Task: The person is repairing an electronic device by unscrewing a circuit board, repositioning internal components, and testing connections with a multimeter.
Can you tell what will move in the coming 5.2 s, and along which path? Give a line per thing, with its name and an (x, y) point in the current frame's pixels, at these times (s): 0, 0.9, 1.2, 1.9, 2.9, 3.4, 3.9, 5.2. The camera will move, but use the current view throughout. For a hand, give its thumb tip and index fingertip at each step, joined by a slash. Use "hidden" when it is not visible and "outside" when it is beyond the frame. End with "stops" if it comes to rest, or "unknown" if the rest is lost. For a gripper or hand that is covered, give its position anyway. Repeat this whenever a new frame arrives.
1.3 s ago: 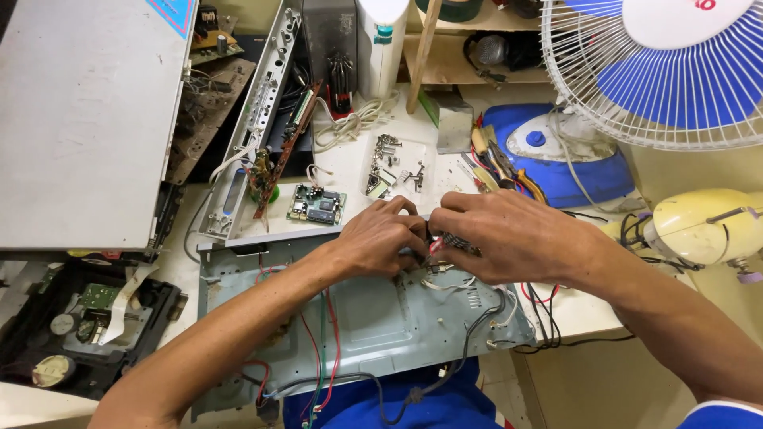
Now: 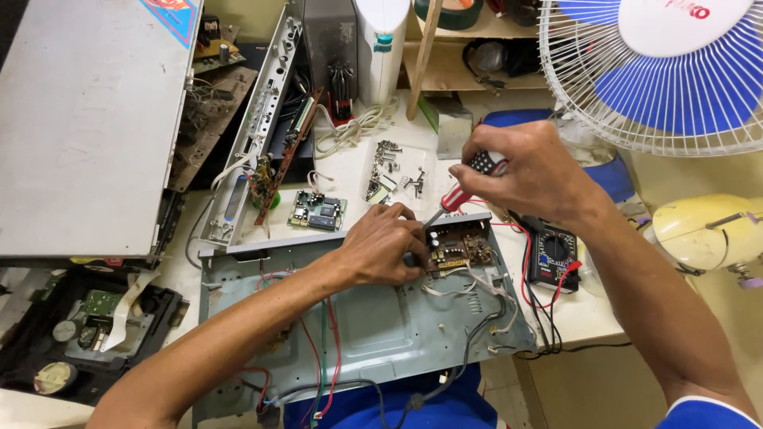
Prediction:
red, white and black screwdriver: (460, 193) (412, 137) (410, 139) (430, 137) (457, 139) (459, 142) (466, 150) (479, 170)
small metal screw: hidden hidden hidden hidden hidden hidden (403, 168) (415, 194)
left hand: (419, 271)/(421, 267) (415, 264)/(419, 261) (415, 262)/(419, 259) (391, 192)/(394, 186) (403, 170)/(402, 143) (404, 172)/(406, 164) (405, 178)/(409, 168) (424, 206)/(420, 195)
right hand: (457, 172)/(468, 167) (405, 127)/(418, 125) (402, 128)/(414, 126) (432, 119)/(444, 117) (462, 120)/(471, 119) (466, 123)/(476, 120) (478, 129)/(485, 129) (483, 177)/(495, 157)

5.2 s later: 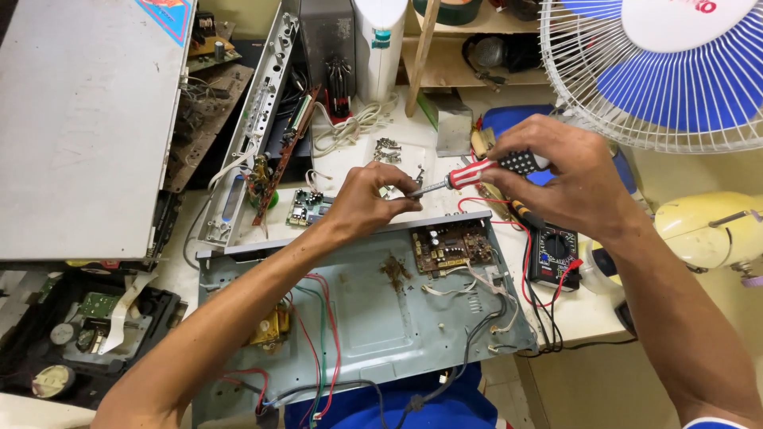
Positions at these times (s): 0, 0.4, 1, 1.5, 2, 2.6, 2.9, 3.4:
red, white and black screwdriver: (477, 173) (479, 178) (486, 177) (490, 178) (493, 185) (499, 187) (500, 188) (505, 184)
small metal screw: (412, 195) (412, 200) (413, 202) (415, 203) (418, 210) stops
right hand: (481, 180)/(494, 159) (485, 174)/(497, 158) (495, 166)/(503, 152) (500, 169)/(508, 151) (496, 196)/(505, 177) (510, 199)/(511, 181) (517, 199)/(515, 184) (517, 197)/(521, 177)

